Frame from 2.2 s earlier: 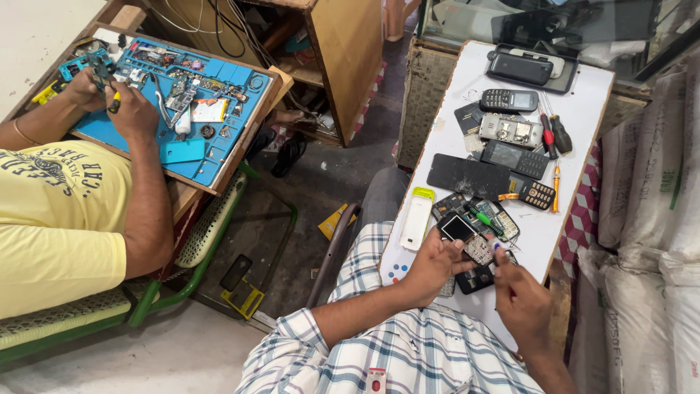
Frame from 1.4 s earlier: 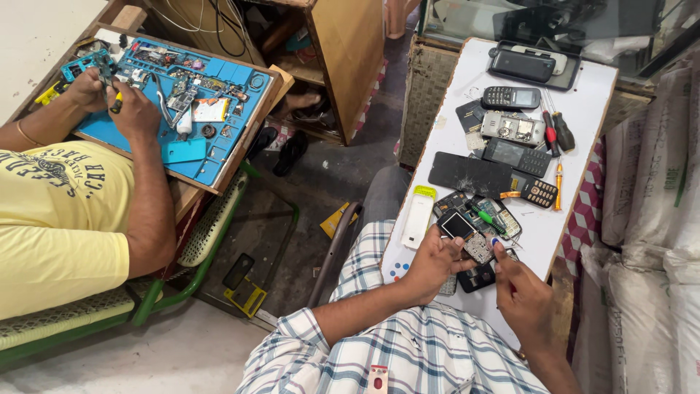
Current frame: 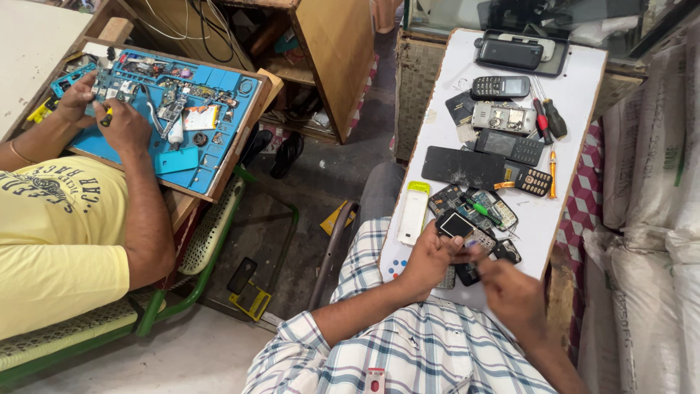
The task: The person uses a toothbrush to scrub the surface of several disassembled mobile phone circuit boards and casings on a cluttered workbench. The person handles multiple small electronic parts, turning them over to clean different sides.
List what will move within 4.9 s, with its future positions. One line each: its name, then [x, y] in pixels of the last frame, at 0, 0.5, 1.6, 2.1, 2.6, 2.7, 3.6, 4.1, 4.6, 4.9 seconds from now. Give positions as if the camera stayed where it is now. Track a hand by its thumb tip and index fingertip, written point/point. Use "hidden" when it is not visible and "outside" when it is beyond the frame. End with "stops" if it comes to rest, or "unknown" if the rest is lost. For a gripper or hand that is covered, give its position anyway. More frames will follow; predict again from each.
pink and white toothbrush: [479, 255] [490, 243] [494, 241] [467, 254] [510, 244] [531, 227] [478, 247] [484, 251] [477, 252] [485, 244]
feature phone board with small screen: [466, 233] [468, 237] [470, 257] [454, 242] [470, 263] [470, 264] [461, 255] [462, 251] stops
left hand: [462, 236]/[463, 225] [463, 238]/[465, 221] [470, 250]/[479, 242] [459, 238]/[472, 234] [469, 257]/[480, 248] [469, 261]/[478, 247] [469, 265]/[473, 243] stops
right hand: [485, 272]/[480, 257] [491, 267]/[485, 256] [491, 264]/[494, 239] [479, 278]/[473, 262] [504, 261]/[504, 247] [518, 255]/[520, 239] [487, 276]/[475, 248] [494, 270]/[481, 249] [491, 274]/[479, 257] [487, 268]/[482, 244]

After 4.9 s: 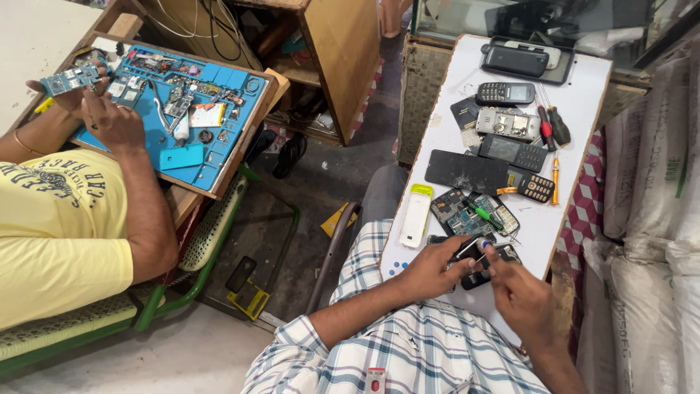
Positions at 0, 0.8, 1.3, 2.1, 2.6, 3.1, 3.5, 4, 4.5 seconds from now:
pink and white toothbrush: [487, 247] [486, 249] [483, 252] [482, 262] [538, 252] [596, 288] [582, 280] [585, 281] [558, 262]
feature phone board with small screen: [467, 253] [468, 261] [469, 264] [473, 267] [500, 168] [533, 116] [521, 129] [507, 126] [507, 126]
white phone back cover: [416, 220] [416, 220] [416, 220] [416, 220] [416, 220] [416, 220] [416, 220] [416, 220] [401, 215]
left hand: [472, 262]/[474, 244] [474, 266]/[480, 252] [473, 270]/[479, 256] [467, 273]/[470, 257] [491, 173]/[495, 155] [526, 128]/[529, 112] [517, 131]/[513, 115] [475, 153]/[473, 139] [411, 224]/[395, 197]
right hand: [488, 271]/[484, 247] [489, 272]/[487, 245] [489, 277]/[486, 251] [494, 283]/[488, 256] [530, 272]/[540, 252] [610, 281]/[640, 269] [599, 274]/[624, 260] [598, 275]/[619, 264] [570, 256]/[594, 247]

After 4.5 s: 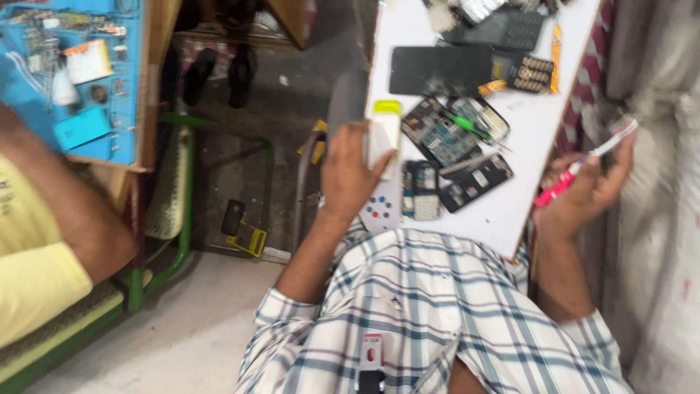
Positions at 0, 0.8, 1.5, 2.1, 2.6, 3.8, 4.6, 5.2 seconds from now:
pink and white toothbrush: [580, 166] [596, 161] [597, 165] [599, 165] [598, 169] [588, 172] [543, 168] [578, 176]
blue-green circuit board: [446, 139] [446, 139] [446, 139] [446, 139] [446, 139] [446, 139] [477, 154] [466, 140]
white phone back cover: [382, 146] [397, 138] [397, 180] stops
left hand: [396, 153]/[371, 124] [412, 158]/[384, 116] [419, 141]/[397, 111] [440, 145]/[456, 134] [441, 143]/[462, 129] [452, 177]/[451, 131] [460, 165]/[455, 136] [455, 150]/[446, 143]
right hand: [595, 159]/[628, 142] [610, 152]/[644, 126] [612, 154]/[644, 129] [614, 155]/[647, 129] [613, 157]/[645, 131] [601, 163]/[631, 145] [519, 175]/[553, 146] [552, 168]/[578, 156]

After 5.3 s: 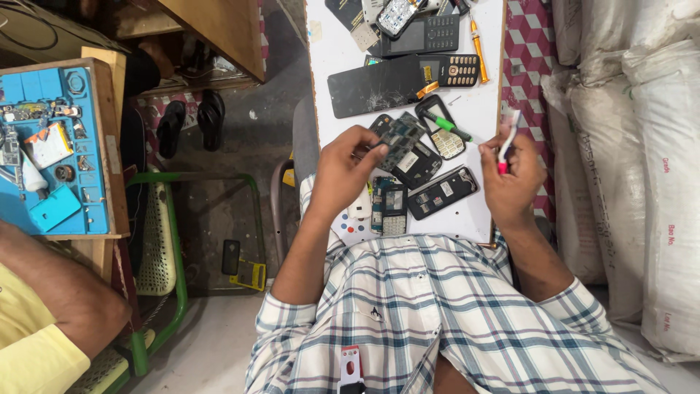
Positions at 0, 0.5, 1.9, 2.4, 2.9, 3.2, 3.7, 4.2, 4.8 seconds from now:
pink and white toothbrush: [506, 146] [489, 136] [410, 143] [436, 117] [427, 128] [424, 137] [403, 151] [419, 150] [419, 160]
blue-green circuit board: [398, 141] [363, 167] [388, 161] [405, 162] [401, 157] [403, 154] [400, 150] [397, 155] [404, 154]
left hand: [385, 150]/[377, 148] [357, 173]/[372, 146] [367, 164]/[397, 119] [392, 165]/[415, 109] [394, 170]/[405, 111] [396, 164]/[413, 119] [375, 165]/[405, 116] [389, 175]/[406, 118] [414, 186]/[411, 124]
right hand: [481, 146]/[498, 127] [478, 154]/[480, 137] [422, 166]/[403, 153] [434, 147]/[429, 127] [430, 153]/[427, 142] [431, 161]/[422, 138] [419, 165]/[418, 170] [431, 164]/[424, 149] [428, 176]/[425, 163]

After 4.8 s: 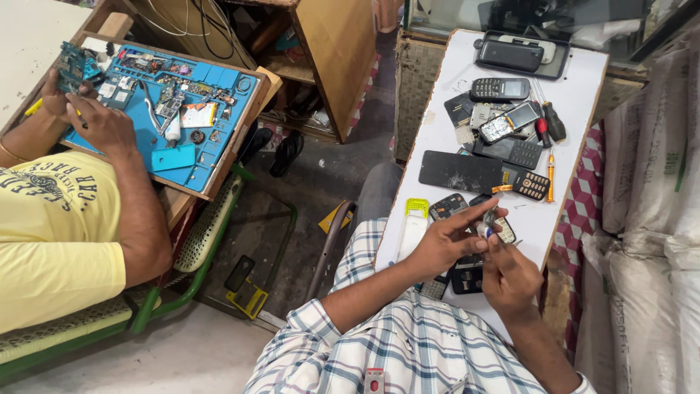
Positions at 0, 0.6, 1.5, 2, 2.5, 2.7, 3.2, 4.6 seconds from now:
pink and white toothbrush: [490, 233] [491, 234] [486, 234] [482, 236] [492, 228] [479, 235] [508, 226] [484, 217]
blue-green circuit board: [489, 220] [488, 226] [480, 220] [475, 213] [466, 216] [467, 212] [473, 220] [466, 230]
left hand: [485, 249]/[495, 203] [489, 256]/[496, 207] [485, 251]/[488, 199] [477, 243]/[474, 185] [459, 238]/[460, 178] [460, 238]/[461, 179] [467, 243]/[467, 186] [438, 219]/[479, 206]
right hand: [493, 248]/[495, 237] [497, 245]/[497, 243] [492, 249]/[492, 231] [485, 248]/[486, 236] [486, 246]/[488, 254] [483, 247]/[485, 253] [497, 243]/[516, 216] [478, 255]/[476, 225]

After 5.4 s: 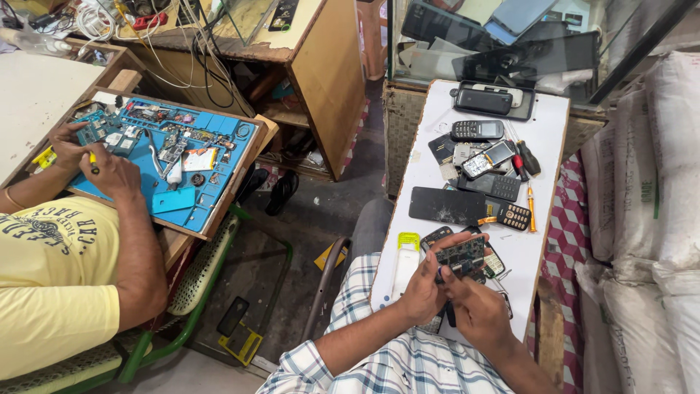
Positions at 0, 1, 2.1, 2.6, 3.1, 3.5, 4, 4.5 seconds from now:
pink and white toothbrush: [443, 273] [453, 263] [479, 244] [451, 264] [481, 238] [478, 239] [450, 264] [470, 248]
blue-green circuit board: [460, 256] [453, 257] [459, 254] [460, 251] [456, 252] [456, 254] [456, 246] [458, 242]
left hand: [427, 253]/[467, 236] [418, 250]/[469, 243] [436, 262]/[468, 230] [439, 260]/[470, 229] [435, 264]/[467, 228] [438, 263]/[467, 228] [435, 257]/[466, 223] [433, 254]/[460, 221]
right hand: [461, 290]/[454, 270] [463, 282]/[452, 264] [476, 279]/[470, 250] [468, 285]/[461, 252] [476, 272]/[476, 243] [473, 269]/[477, 240] [461, 281]/[457, 253] [469, 269]/[470, 243]

